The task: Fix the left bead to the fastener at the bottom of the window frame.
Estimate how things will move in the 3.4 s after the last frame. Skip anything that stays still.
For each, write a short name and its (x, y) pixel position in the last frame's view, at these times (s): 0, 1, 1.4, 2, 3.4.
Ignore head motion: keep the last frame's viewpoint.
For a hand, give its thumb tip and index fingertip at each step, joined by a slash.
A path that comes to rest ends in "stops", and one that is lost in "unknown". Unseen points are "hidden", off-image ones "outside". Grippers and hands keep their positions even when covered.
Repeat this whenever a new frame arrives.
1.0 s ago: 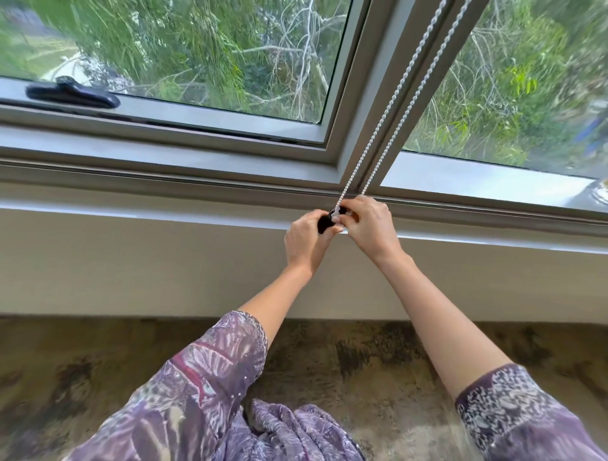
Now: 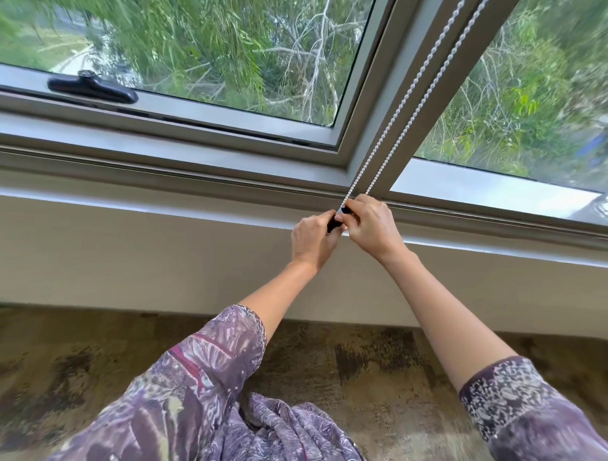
white beaded blind chain: (401, 105) (409, 96) (409, 104) (414, 100) (441, 78)
left hand: (341, 222)/(335, 221) (346, 218)/(341, 213) (351, 224)/(351, 216) (355, 226)/(357, 224) (351, 241)/(358, 225)
right hand: (341, 214)/(351, 221) (358, 202)/(355, 187) (363, 219)/(356, 203) (355, 219)/(352, 210) (350, 228)/(355, 215)

